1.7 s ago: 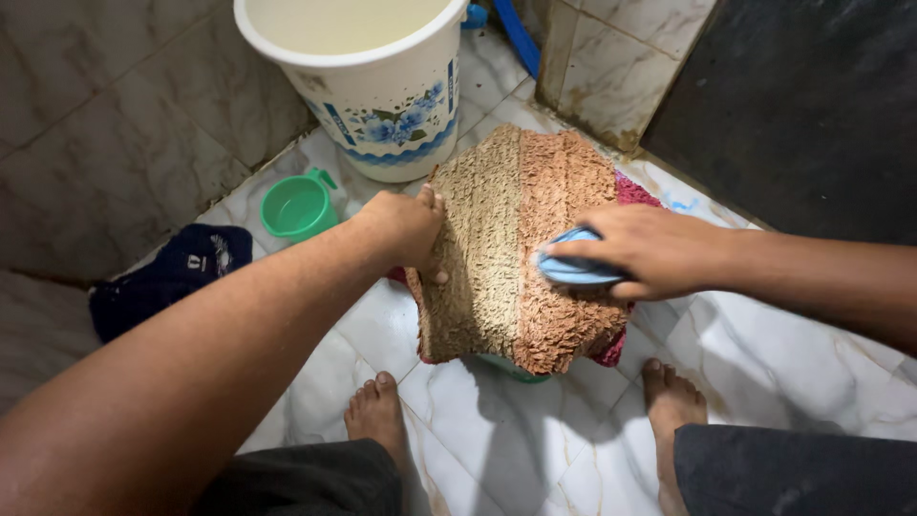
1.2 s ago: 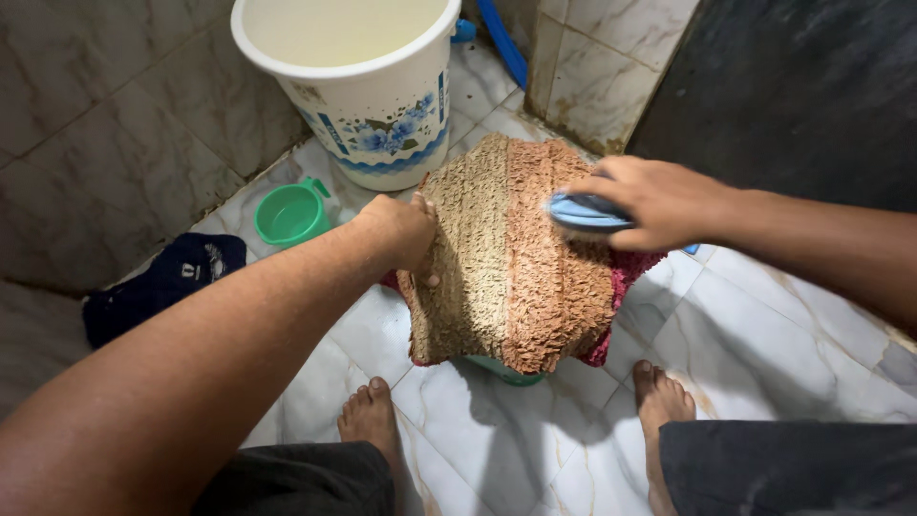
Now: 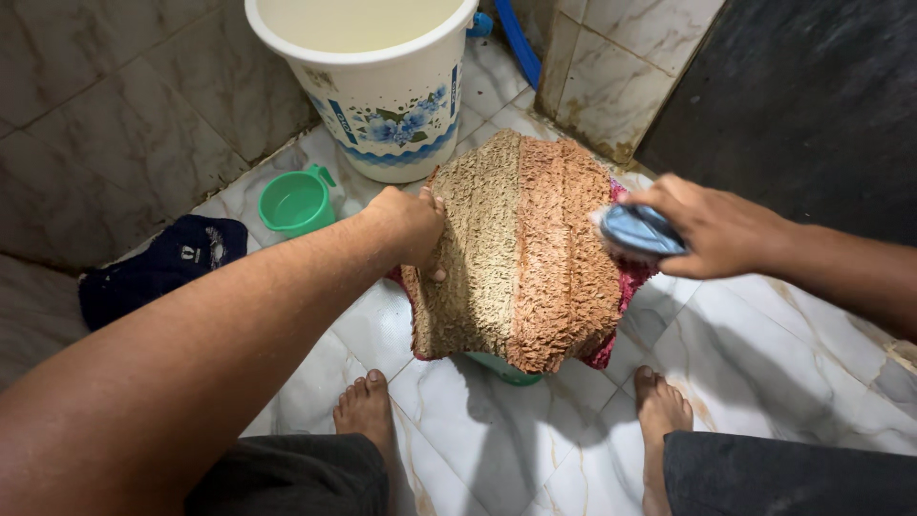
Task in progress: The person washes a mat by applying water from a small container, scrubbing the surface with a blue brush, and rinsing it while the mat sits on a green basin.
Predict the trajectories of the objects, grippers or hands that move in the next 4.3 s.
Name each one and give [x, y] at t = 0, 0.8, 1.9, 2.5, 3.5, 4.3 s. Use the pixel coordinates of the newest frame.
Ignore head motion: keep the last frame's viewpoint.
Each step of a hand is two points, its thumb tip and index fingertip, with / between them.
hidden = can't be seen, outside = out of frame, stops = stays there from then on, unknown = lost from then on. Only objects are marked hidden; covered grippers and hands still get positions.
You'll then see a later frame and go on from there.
blue scrub brush: [640, 232] [547, 264] [529, 281] [550, 312] [536, 298] [499, 319]
left hand: [435, 285]/[435, 195] [435, 283]/[437, 197] [434, 285]/[426, 233] [438, 284]/[428, 223] [437, 286]/[434, 213] [435, 288]/[432, 221]
right hand: [662, 271]/[617, 199] [580, 292]/[501, 241] [548, 313]/[506, 243] [579, 347]/[518, 285] [564, 327]/[497, 286] [530, 346]/[464, 301]

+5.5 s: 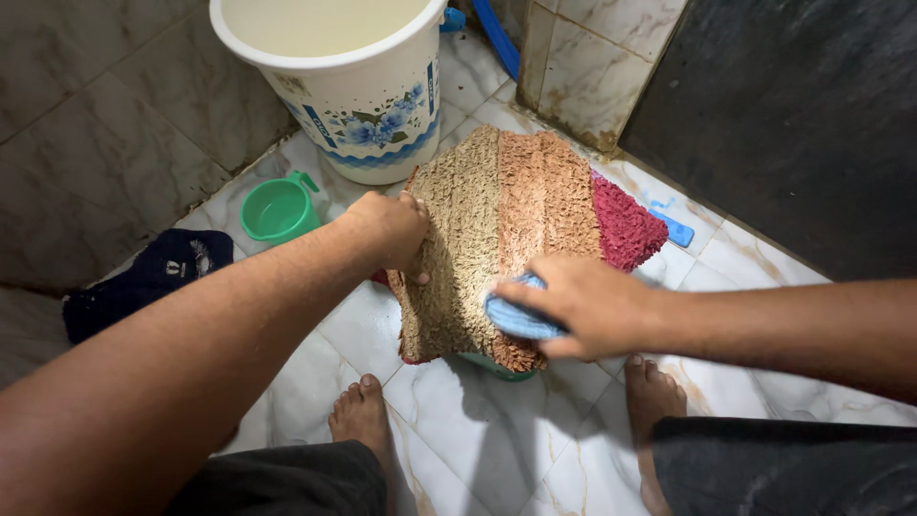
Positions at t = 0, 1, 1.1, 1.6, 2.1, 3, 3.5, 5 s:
blue scrub brush: [527, 311] [546, 185] [536, 191] [542, 175] [554, 164] [642, 106] [600, 159] [537, 213]
small green plastic mug: [278, 211] [285, 206] [281, 210] [286, 238] [304, 288] [261, 235] stops
left hand: [419, 288]/[410, 210] [296, 229]/[290, 213] [301, 236]/[297, 214] [297, 268]/[305, 266] [316, 283]/[321, 280] [568, 199]/[571, 226] [585, 276]/[578, 269] [381, 216]/[382, 183]
right hand: [546, 347]/[492, 289] [558, 226]/[520, 152] [550, 234]/[504, 158] [558, 218]/[518, 139] [574, 210]/[528, 131] [640, 158]/[624, 67] [599, 203]/[586, 124] [548, 244]/[519, 181]

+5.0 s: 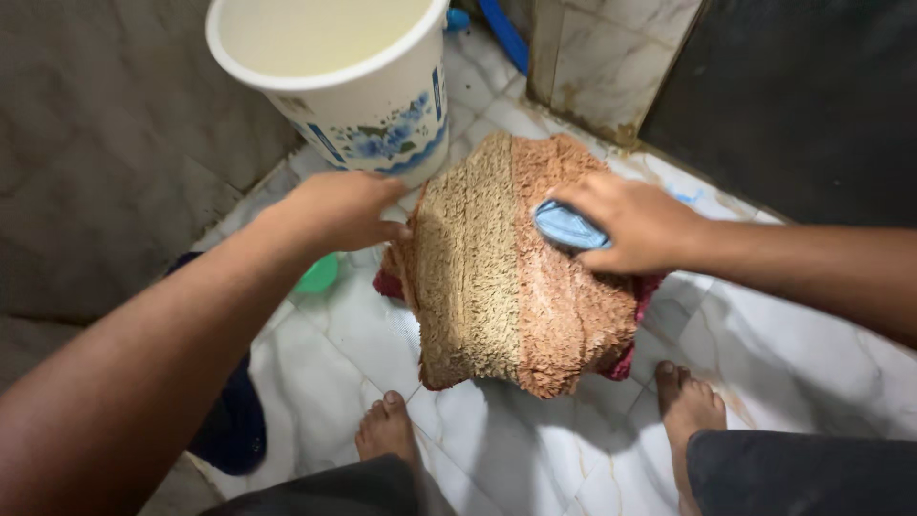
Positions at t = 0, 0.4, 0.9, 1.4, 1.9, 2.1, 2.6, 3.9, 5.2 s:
blue scrub brush: [573, 226] [591, 366] [624, 203] [541, 397] [636, 237] [607, 230] [565, 401] [567, 388] [496, 347]
left hand: [402, 238]/[401, 201] [447, 307]/[472, 239] [444, 306]/[467, 241] [442, 315]/[472, 230] [442, 311]/[481, 224] [443, 316]/[482, 225] [441, 307]/[478, 219] [427, 299]/[489, 221] [434, 306]/[477, 218]
right hand: [587, 260]/[551, 191] [628, 400]/[552, 351] [630, 239]/[609, 169] [586, 419]/[500, 381] [653, 273]/[600, 206] [619, 270]/[589, 199] [613, 423]/[522, 397] [606, 402]/[527, 370] [528, 379]/[469, 321]

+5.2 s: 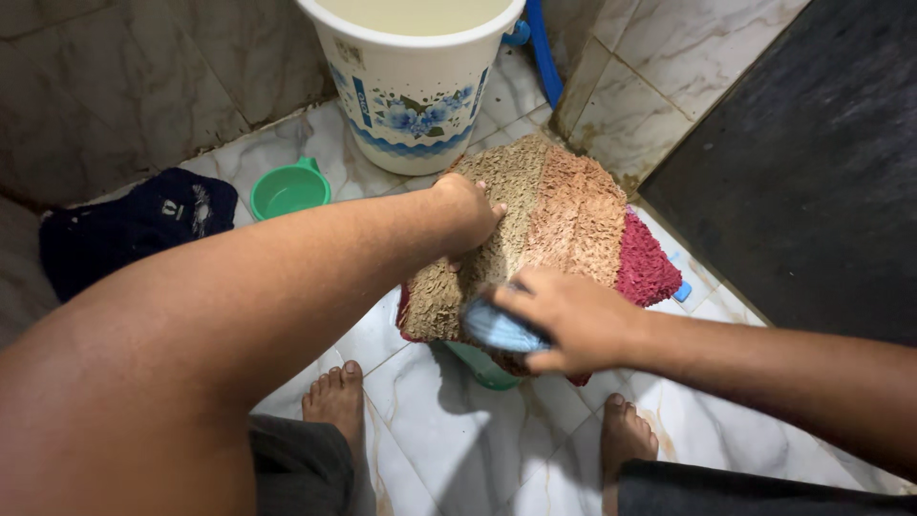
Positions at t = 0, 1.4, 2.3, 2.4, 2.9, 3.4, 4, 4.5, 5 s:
blue scrub brush: [507, 324] [596, 277] [573, 352] [600, 336] [638, 220] [535, 359] [629, 279] [587, 336] [614, 362]
right hand: [530, 361]/[488, 294] [610, 319]/[578, 242] [592, 387]/[545, 323] [618, 372]/[577, 307] [637, 257]/[640, 184] [563, 396]/[510, 322] [643, 319]/[612, 245] [599, 376]/[570, 301] [645, 375]/[597, 382]

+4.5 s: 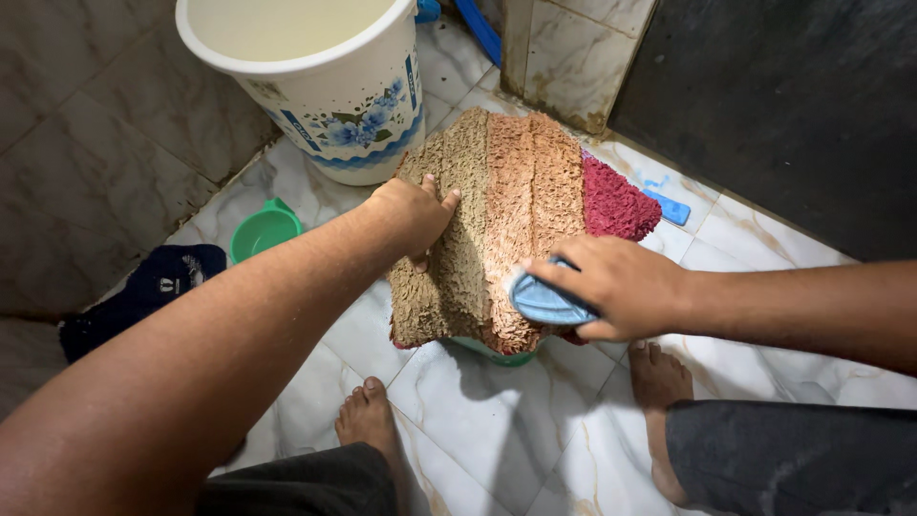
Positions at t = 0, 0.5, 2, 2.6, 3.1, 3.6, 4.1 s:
blue scrub brush: [553, 295] [593, 311] [628, 158] [677, 198] [701, 133] [697, 71] [664, 90]
striped shaggy mat: [493, 229] [493, 230] [496, 232] [493, 228] [497, 224] [488, 213] [482, 212]
left hand: [413, 272]/[459, 190] [416, 267]/[461, 190] [424, 255]/[427, 177] [391, 200]/[377, 209] [386, 194]/[375, 202] [369, 179]/[354, 181] [364, 179]/[346, 179]
right hand: [577, 330]/[526, 266] [627, 315]/[579, 335] [624, 179]/[618, 146] [656, 180]/[645, 181] [695, 114]/[672, 119] [693, 32]/[661, 44] [654, 64]/[634, 77]

